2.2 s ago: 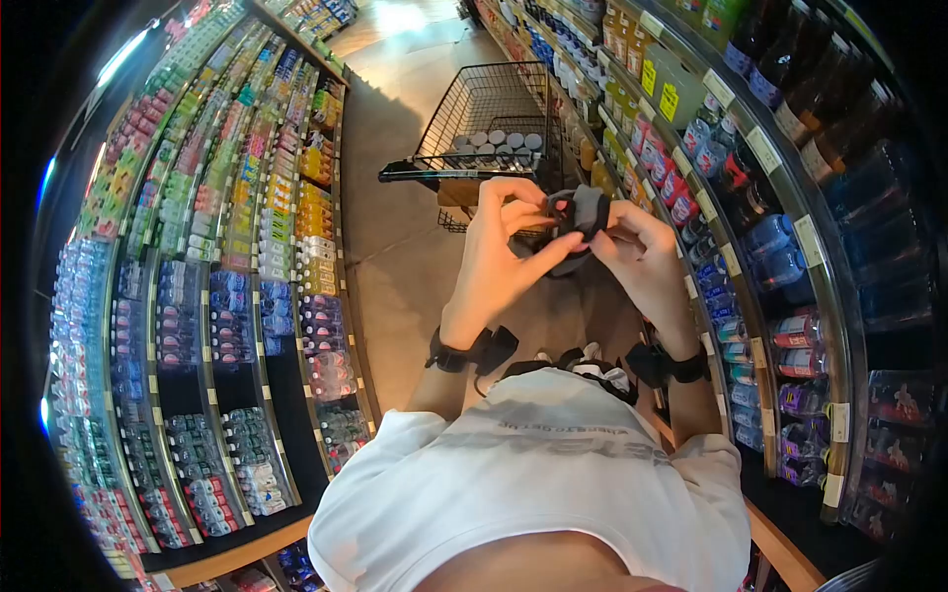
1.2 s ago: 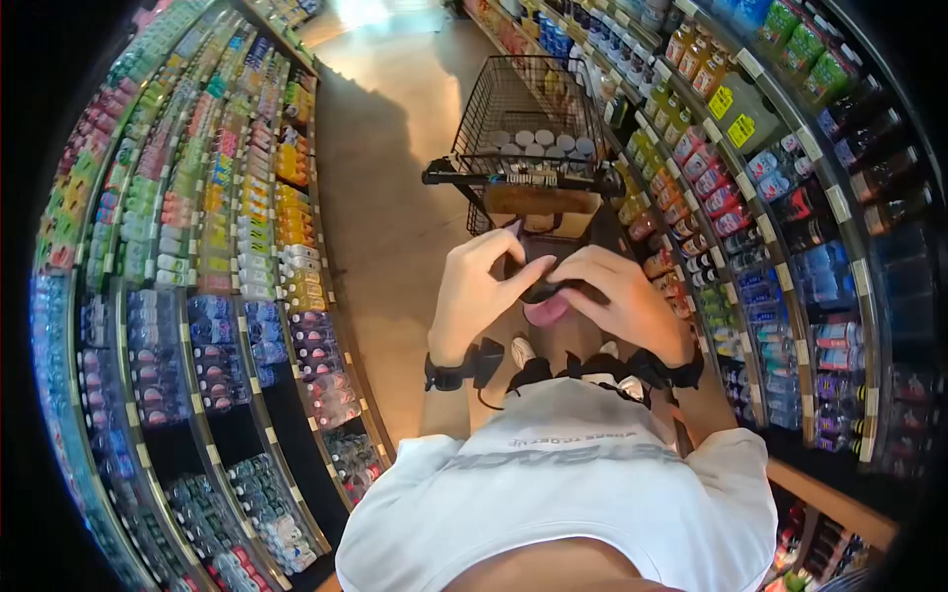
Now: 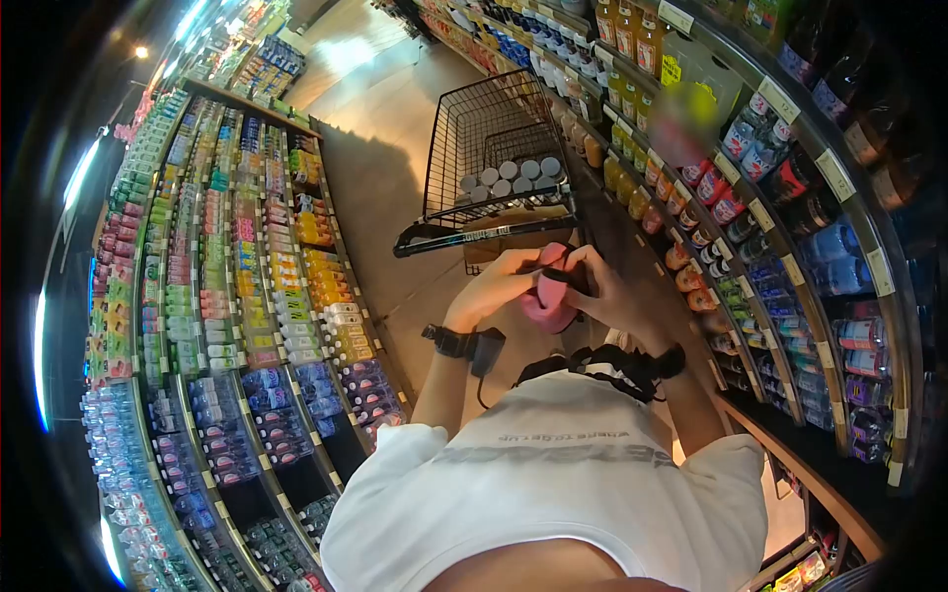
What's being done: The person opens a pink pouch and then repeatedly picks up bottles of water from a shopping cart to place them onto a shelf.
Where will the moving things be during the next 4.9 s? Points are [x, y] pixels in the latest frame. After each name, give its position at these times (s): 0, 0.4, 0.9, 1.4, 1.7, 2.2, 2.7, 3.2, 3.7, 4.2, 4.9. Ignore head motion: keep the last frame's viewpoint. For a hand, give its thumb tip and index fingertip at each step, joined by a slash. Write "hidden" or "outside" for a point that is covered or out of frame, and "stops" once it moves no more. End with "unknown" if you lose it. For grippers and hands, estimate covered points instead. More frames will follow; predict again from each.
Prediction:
pink pouch with black strap: [550, 295] [558, 307] [540, 234] hidden hidden hidden hidden hidden hidden hidden hidden
clear water bottle with gray cap: [471, 185] [471, 185] [471, 185] [472, 183] [469, 180] [431, 132] [528, 239] [763, 471] [868, 481] [898, 464] hidden
left hand: [555, 277]/[559, 268] [488, 213]/[488, 214] [447, 143]/[449, 147] [483, 185]/[475, 180] [476, 177]/[470, 180] [428, 123]/[428, 125] [493, 158]/[515, 158] [817, 452]/[828, 425] [840, 501]/[901, 471] unknown
right hand: [559, 298]/[569, 271] [550, 295]/[548, 289] [554, 242]/[550, 241] [560, 255]/[558, 252] [574, 276]/[569, 273] [633, 294]/[631, 294] [570, 331]/[643, 284] [714, 502]/[747, 457] [829, 514]/[848, 466] [862, 472]/[875, 502] [831, 575]/[840, 568]

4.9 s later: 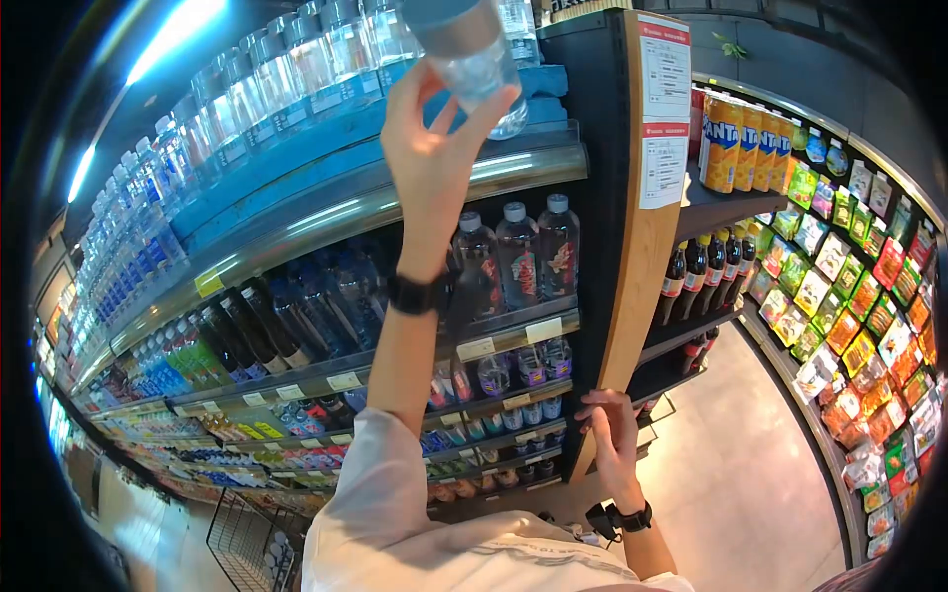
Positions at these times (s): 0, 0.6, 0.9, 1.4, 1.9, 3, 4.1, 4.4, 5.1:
clear water bottle with gray cap: [474, 62] [554, 78] [556, 84] stops
clear water bottle with gray cap: [267, 572] [267, 572] [267, 572] [267, 572] [267, 572] [267, 572] [264, 571] [214, 556] [244, 542]
left hand: [512, 104]/[463, 62] [564, 86]/[519, 64] [565, 91]/[518, 60] [524, 111]/[528, 110] [339, 352]/[349, 354] [210, 552]/[219, 558] [270, 568]/[268, 567] [216, 554]/[217, 558] [215, 518]/[216, 503]
right hand: [596, 411]/[594, 397] [639, 414]/[634, 404] [628, 410]/[622, 403] [615, 418]/[607, 414] [520, 465]/[515, 465] [324, 567]/[326, 569] [271, 577]/[274, 577] [271, 578]/[273, 578] [327, 590]/[323, 540]

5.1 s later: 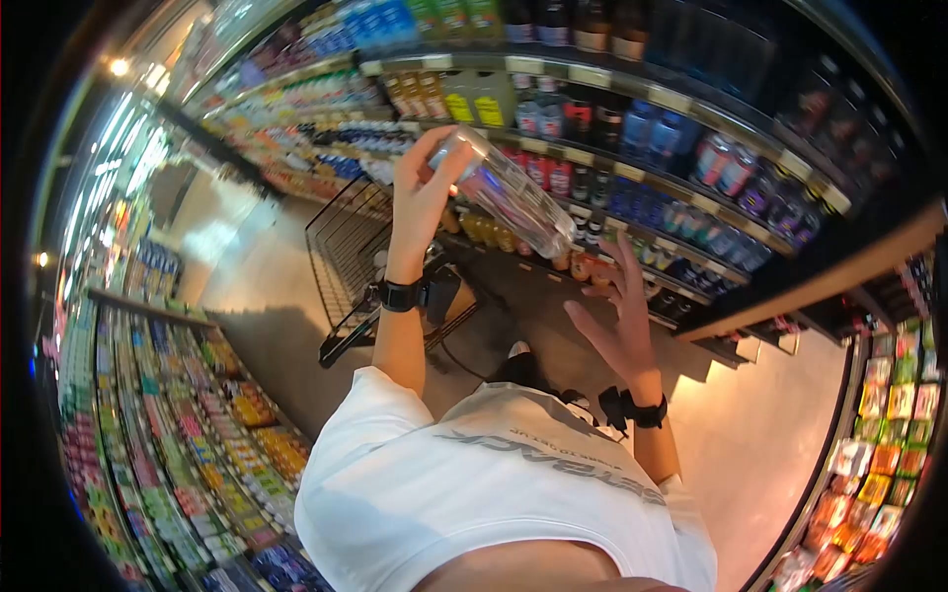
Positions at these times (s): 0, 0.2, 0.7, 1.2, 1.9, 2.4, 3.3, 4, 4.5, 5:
clear water bottle with gray cap: [507, 192] [636, 201] [773, 176] [879, 106] hidden hidden hidden hidden hidden hidden
clear water bottle with gray cap: [382, 259] [382, 259] [382, 259] [382, 259] [382, 259] [382, 259] [382, 259] [382, 259] [382, 259] [406, 269]
left hand: [464, 146]/[462, 133] [627, 140]/[614, 139] [785, 146]/[782, 122] [890, 166]/[878, 86] unknown
right hand: [570, 306]/[618, 236] [632, 278]/[678, 225] [786, 227]/[764, 203] [871, 250]/[844, 219] [879, 281]/[856, 270] [872, 283]/[852, 273] [791, 318]/[776, 310] [660, 302]/[645, 304] [476, 244]/[468, 251] [441, 245]/[439, 249]

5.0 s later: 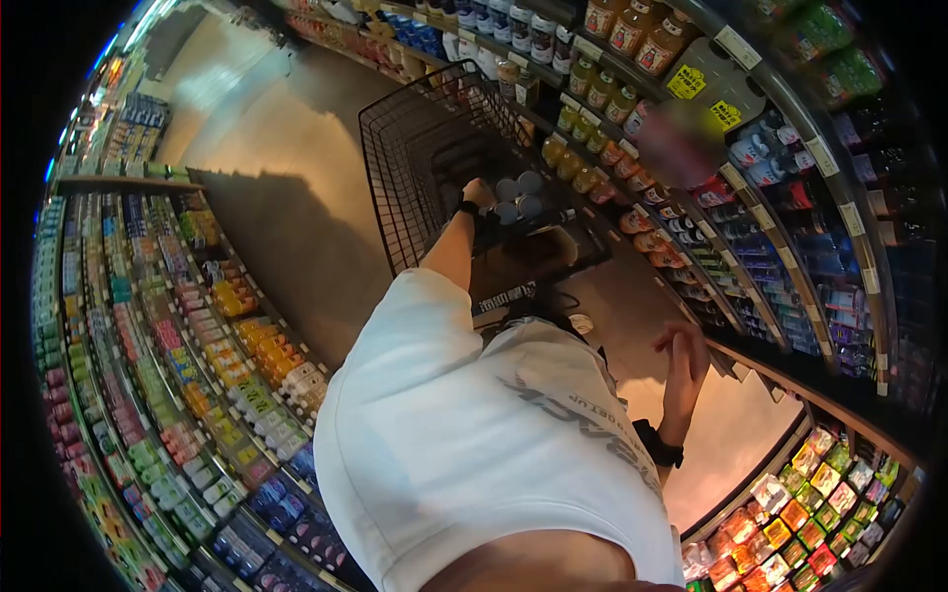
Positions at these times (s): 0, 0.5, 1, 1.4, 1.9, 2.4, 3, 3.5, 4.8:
clear water bottle with gray cap: [484, 197] [467, 144] [622, 197] [752, 317] [822, 442] [851, 447] hidden hidden hidden
left hand: [493, 198]/[485, 185] [467, 138]/[454, 141] [609, 142]/[590, 129] [776, 319]/[772, 276] [814, 471]/[849, 430] [841, 463]/[876, 427] unknown
right hand: [680, 335]/[668, 328] [662, 294]/[655, 284] [627, 255]/[669, 203] [758, 363]/[736, 327] [812, 466]/[805, 435] [834, 480]/[837, 448] [864, 457]/[867, 423] [858, 470]/[862, 449] [841, 417]/[833, 403]

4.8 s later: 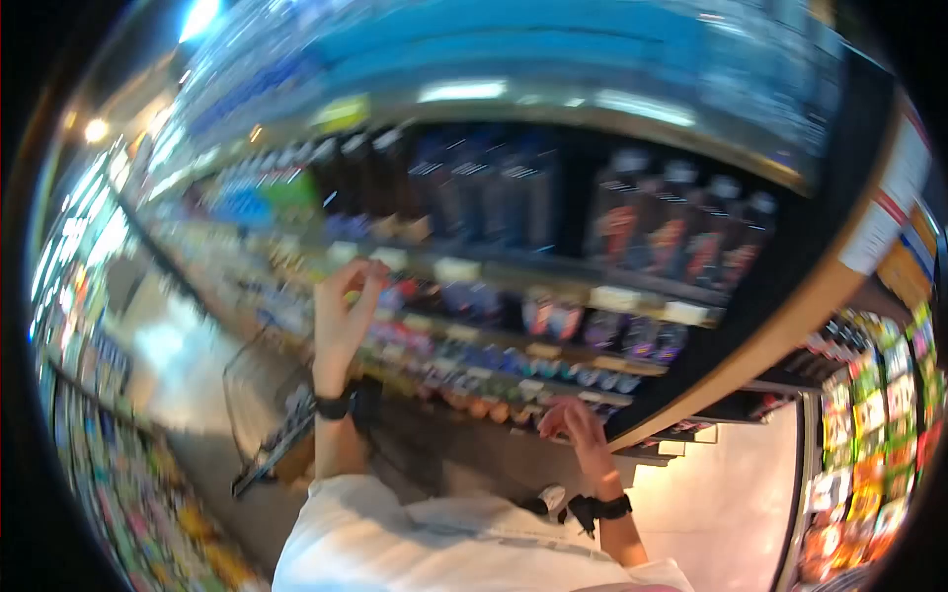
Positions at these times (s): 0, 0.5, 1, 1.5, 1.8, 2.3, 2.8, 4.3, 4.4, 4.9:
clear water bottle with gray cap: hidden [288, 402] [288, 402] [305, 404] [285, 393] [233, 344] [321, 453] outside [697, 7] [704, 36]
left hand: [378, 271]/[383, 272] [253, 413]/[256, 412] [263, 389]/[260, 387] [310, 409]/[307, 398] [286, 385]/[285, 388] [222, 337]/[230, 334] [281, 424]/[298, 414] outside [701, 5]/outside [713, 34]/outside
right hand: [571, 410]/[550, 407] [309, 417]/[307, 424] [282, 361]/[280, 370] [291, 378]/[292, 384] [285, 396]/[287, 401] [287, 404]/[303, 384] [344, 493]/[363, 460] [644, 387]/[668, 358] [656, 384]/[675, 355] [669, 373]/[679, 348]

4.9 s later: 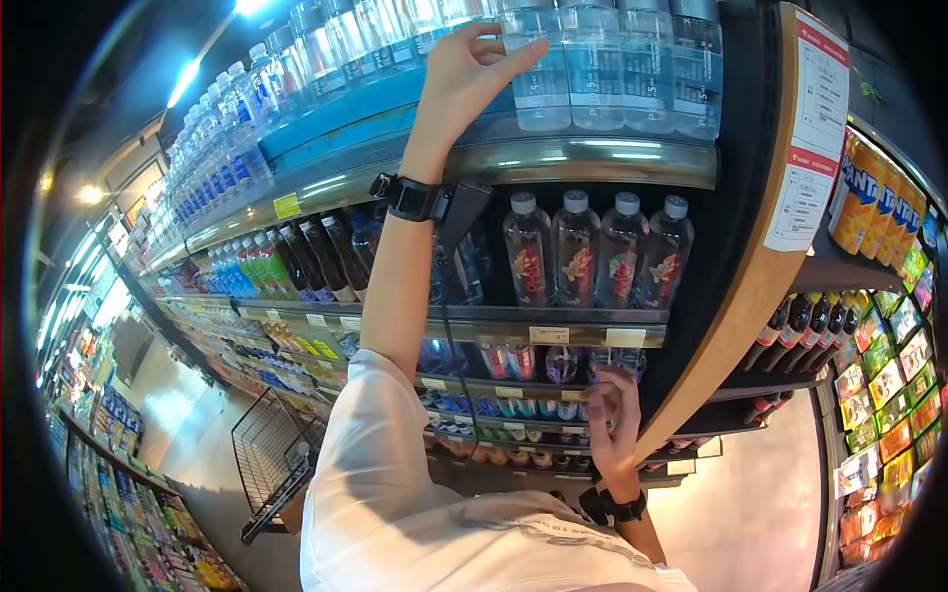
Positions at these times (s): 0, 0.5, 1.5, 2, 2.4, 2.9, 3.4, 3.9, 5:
clear water bottle with gray cap: [305, 448] [305, 448] [305, 448] [305, 448] [316, 451] [264, 428] [236, 420] [287, 464] [415, 384]
left hand: [544, 58]/[496, 32] [476, 81]/[451, 66] [252, 458]/[255, 457] [290, 445]/[285, 446] [322, 452]/[314, 447] [265, 425]/[262, 427] [222, 408]/[230, 408] [273, 471]/[277, 429] [376, 394]/[402, 327]
right hand: [594, 399]/[600, 374] [584, 405]/[587, 385] [290, 460]/[291, 462] [280, 410]/[280, 413] [295, 417]/[297, 419] [275, 428]/[278, 430] [246, 438]/[261, 406] [312, 491]/[306, 487] [426, 439]/[404, 413]

